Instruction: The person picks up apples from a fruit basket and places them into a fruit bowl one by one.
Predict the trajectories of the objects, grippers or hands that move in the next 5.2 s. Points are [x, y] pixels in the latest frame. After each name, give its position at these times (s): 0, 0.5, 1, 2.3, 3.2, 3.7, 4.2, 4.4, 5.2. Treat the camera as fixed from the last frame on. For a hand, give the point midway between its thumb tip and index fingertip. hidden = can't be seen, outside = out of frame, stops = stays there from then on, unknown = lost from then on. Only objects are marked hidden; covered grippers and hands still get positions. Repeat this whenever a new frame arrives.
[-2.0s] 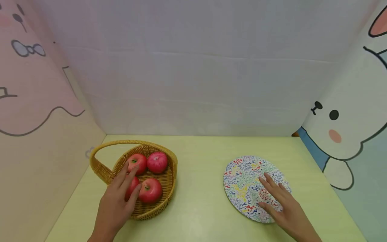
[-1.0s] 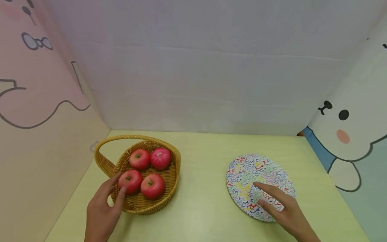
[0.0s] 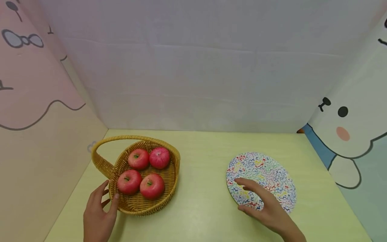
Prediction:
right hand: [237, 193] [227, 196] [215, 194] [182, 191] [153, 184] [149, 180] [151, 183] stops

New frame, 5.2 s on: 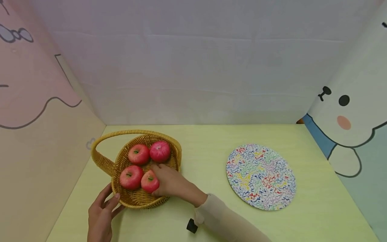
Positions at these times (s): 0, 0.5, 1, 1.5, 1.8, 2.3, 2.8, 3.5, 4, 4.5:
red apple: [151, 181] [151, 176] [153, 173] [158, 177] [165, 180] [183, 181] [207, 174] [236, 164] [249, 159] [258, 159]
right hand: [149, 180] [149, 175] [152, 173] [157, 177] [164, 180] [183, 181] [207, 175] [236, 164] [249, 158] [258, 157]

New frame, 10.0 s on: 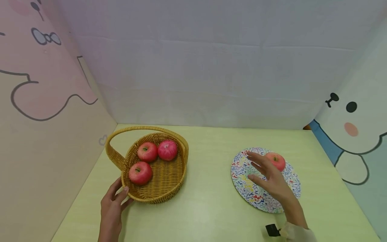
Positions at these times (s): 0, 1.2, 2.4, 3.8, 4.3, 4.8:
right hand: [248, 165] [220, 166] [186, 172] [151, 169] [145, 167] [139, 170]

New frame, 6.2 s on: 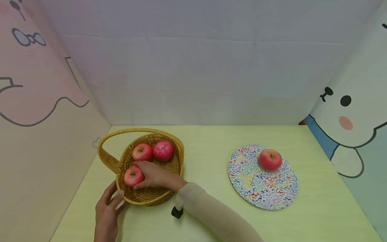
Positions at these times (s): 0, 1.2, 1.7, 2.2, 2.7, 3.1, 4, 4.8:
red apple: [134, 176] [144, 172] [149, 174] [162, 174] [177, 170] [185, 169] [208, 158] [235, 154]
right hand: [131, 179] [141, 170] [146, 174] [160, 174] [174, 170] [183, 169] [206, 157] [235, 153]

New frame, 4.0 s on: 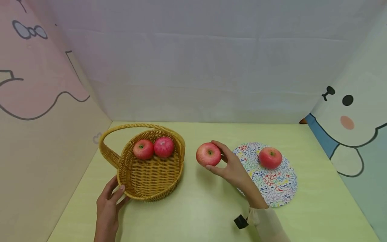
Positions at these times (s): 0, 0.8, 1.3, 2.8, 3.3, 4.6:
red apple: [209, 155] [235, 152] [243, 156] stops
right hand: [207, 154] [235, 151] [243, 154] [245, 154] [245, 153] [218, 163]

